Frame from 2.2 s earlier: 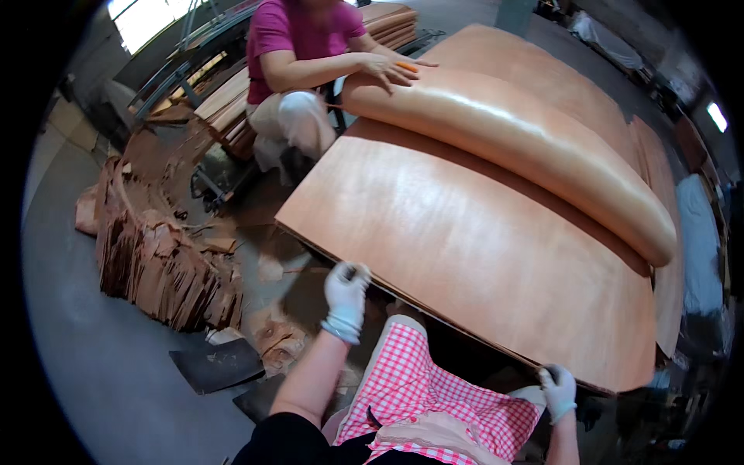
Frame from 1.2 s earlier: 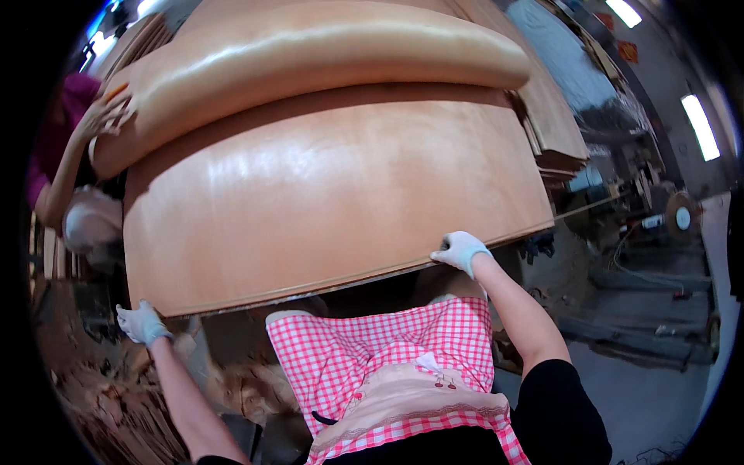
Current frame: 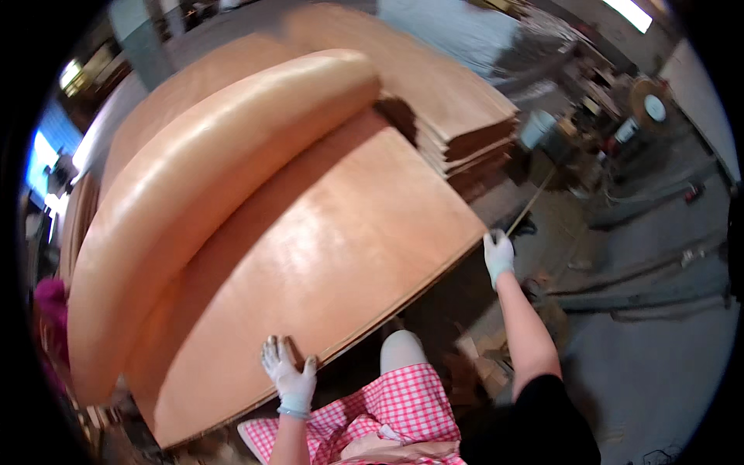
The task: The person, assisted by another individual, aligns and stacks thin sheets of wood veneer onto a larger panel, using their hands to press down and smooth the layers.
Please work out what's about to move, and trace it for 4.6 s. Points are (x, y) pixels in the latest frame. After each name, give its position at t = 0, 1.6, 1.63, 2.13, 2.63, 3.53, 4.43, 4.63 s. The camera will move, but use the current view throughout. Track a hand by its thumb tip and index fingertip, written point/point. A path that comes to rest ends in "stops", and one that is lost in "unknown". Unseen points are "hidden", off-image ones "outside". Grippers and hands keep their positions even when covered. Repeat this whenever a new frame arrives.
thin brown paper tape strip: (520, 216) (261, 392) (260, 393) (388, 309) (390, 302) (374, 375) (231, 413) (245, 409)
left hand: (311, 361)/(280, 338) (175, 432)/(167, 442) (172, 431)/(163, 442) (334, 341)/(296, 315) (319, 353)/(283, 327) (320, 408)/(316, 403) (175, 426)/(175, 430) (174, 430)/(168, 440)
right hand: (485, 234)/(487, 233) (371, 324)/(388, 312) (371, 325)/(387, 314) (355, 332)/(365, 324) (484, 232)/(485, 229) (318, 416)/(311, 393) (347, 353)/(360, 345) (360, 338)/(372, 328)

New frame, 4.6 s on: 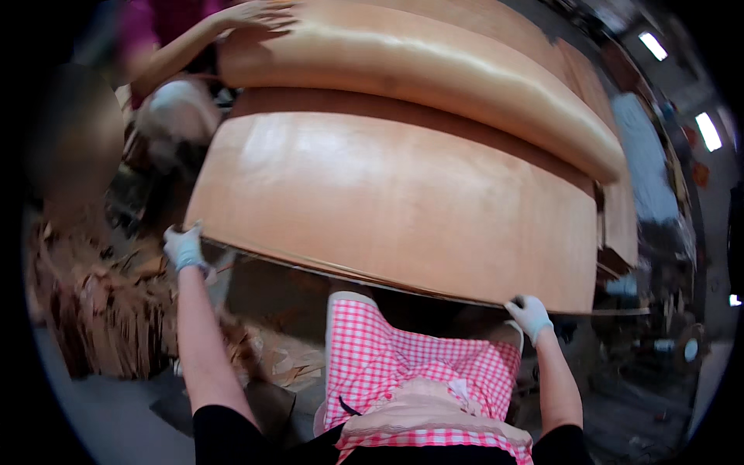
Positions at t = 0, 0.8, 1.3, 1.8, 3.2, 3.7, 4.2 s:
thin brown paper tape strip: (355, 278) (521, 305) (519, 301) (601, 324) (340, 274) (375, 273) (455, 291)
left hand: (200, 220)/(176, 222) (465, 294)/(465, 251) (449, 292)/(453, 245) (465, 295)/(464, 263) (201, 216)/(196, 224) (200, 216)/(171, 214) (437, 265)/(425, 233)
right hand: (508, 306)/(513, 306) (494, 302)/(494, 300) (578, 310)/(578, 309) (563, 314)/(562, 319) (499, 304)/(504, 306) (494, 303)/(504, 304) (485, 301)/(491, 302)

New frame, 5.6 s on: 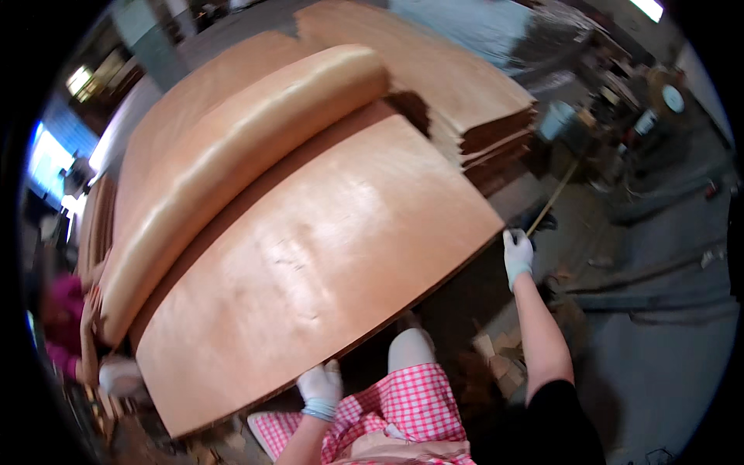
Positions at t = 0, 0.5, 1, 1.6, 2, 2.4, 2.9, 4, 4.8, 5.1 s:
thin brown paper tape strip: (549, 203) (389, 340) (248, 404) (260, 392) (315, 360) (375, 316) (412, 297) (261, 399) (267, 386) (316, 359)
left hand: (335, 366)/(321, 355) (313, 388)/(310, 384) (185, 422)/(187, 424) (186, 423)/(183, 429) (248, 377)/(222, 367) (329, 342)/(289, 319) (318, 349)/(284, 324) (199, 419)/(198, 420) (184, 424)/(173, 433) (209, 388)/(190, 386)
right hand: (503, 234)/(505, 237) (317, 396)/(314, 385) (386, 315)/(393, 313) (368, 326)/(385, 314) (356, 333)/(374, 321) (397, 302)/(400, 297) (505, 223)/(509, 222) (381, 322)/(387, 314) (369, 327)/(386, 317) (359, 332)/(374, 321)

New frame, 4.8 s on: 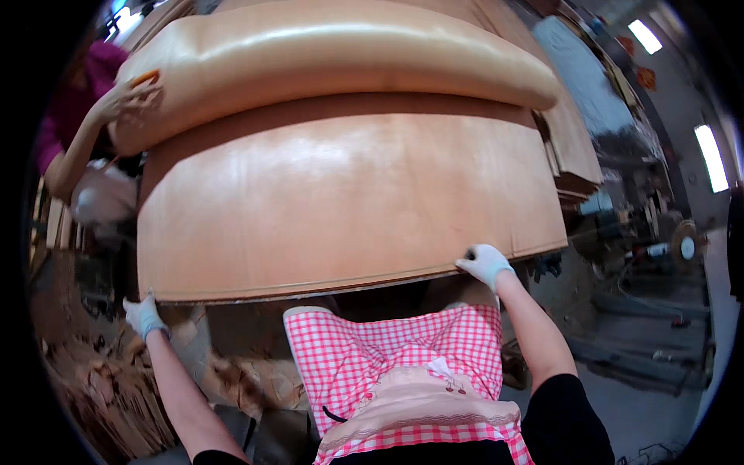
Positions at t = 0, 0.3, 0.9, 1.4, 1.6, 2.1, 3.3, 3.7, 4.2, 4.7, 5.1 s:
thin brown paper tape strip: (320, 280) (386, 272) (475, 257) (583, 256) (584, 244) (528, 290) (327, 280) (429, 267) (481, 256) (496, 258) (494, 255)
left hand: (149, 290)/(125, 298) (231, 255)/(202, 242) (390, 263)/(375, 226) (385, 265)/(371, 228) (406, 268)/(401, 250) (439, 318)/(435, 311) (149, 285)/(128, 294) (402, 260)/(386, 230) (409, 265)/(397, 225) (397, 268)/(389, 227) (396, 268)/(388, 228)
right hand: (460, 264)/(470, 263) (448, 264)/(457, 262) (539, 245)/(537, 243) (557, 247)/(558, 249) (536, 256)/(536, 254) (452, 323)/(448, 305) (458, 264)/(470, 261) (443, 263)/(451, 259) (546, 247)/(542, 244) (558, 250)/(555, 250) (552, 240)/(551, 238)

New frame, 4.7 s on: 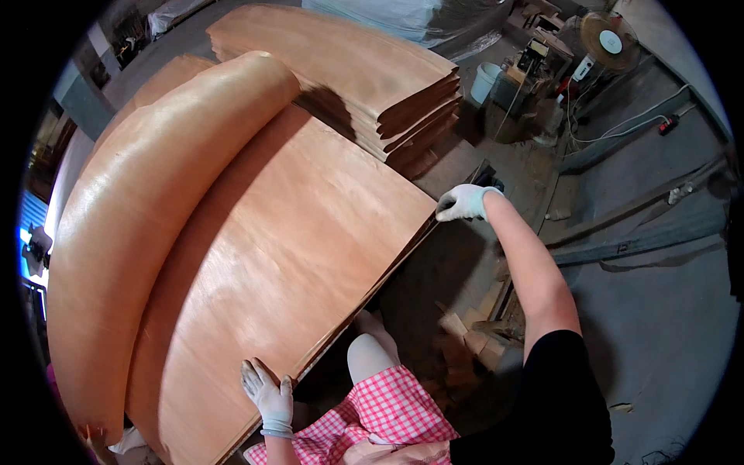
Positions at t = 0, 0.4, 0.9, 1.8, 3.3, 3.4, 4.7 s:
thin brown paper tape strip: (360, 305) (361, 298) (446, 212) (234, 447) (352, 305) (354, 304) (424, 240)
left hand: (286, 381)/(249, 360) (285, 382)/(250, 361) (313, 394)/(297, 385) outside (277, 382)/(239, 368) (277, 383)/(239, 369) (330, 408)/(309, 398)
right hand: (439, 217)/(441, 213) (431, 203)/(431, 198) (407, 266)/(408, 260) (332, 330)/(338, 323) (435, 212)/(433, 208) (439, 206)/(437, 203) (362, 329)/(363, 326)

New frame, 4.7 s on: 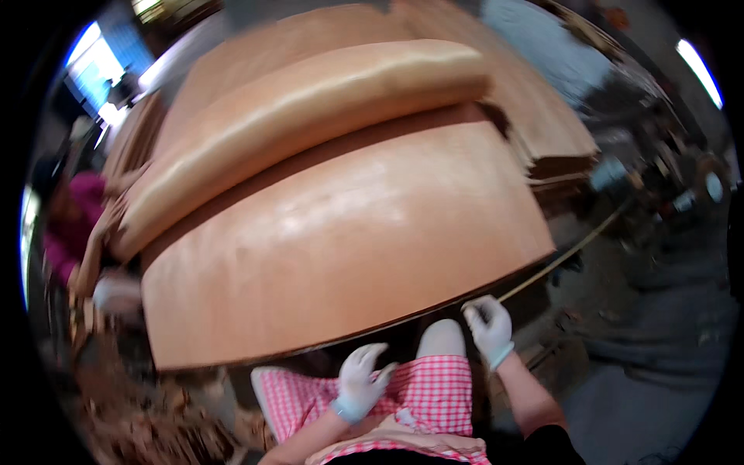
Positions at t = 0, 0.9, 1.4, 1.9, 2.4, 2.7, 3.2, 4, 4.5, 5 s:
thin brown paper tape strip: (552, 265) (253, 359) (286, 345) (435, 301) (456, 292) (456, 290) (526, 295) (254, 358) (282, 343) (436, 298)
left hand: (396, 366)/(384, 347) (167, 360)/(168, 363) (169, 362)/(160, 367) (371, 313)/(340, 279) (360, 317)/(329, 282) (358, 318)/(327, 282) (426, 358)/(421, 343) (169, 363)/(170, 365) (173, 361)/(160, 361) (368, 317)/(337, 286)
right hand: (467, 311)/(468, 310) (435, 309)/(446, 307) (416, 306)/(434, 299) (399, 312)/(412, 306) (545, 256)/(544, 252) (545, 253)/(551, 253) (428, 356)/(429, 349) (429, 303)/(438, 298) (411, 308)/(430, 301) (390, 314)/(400, 308)

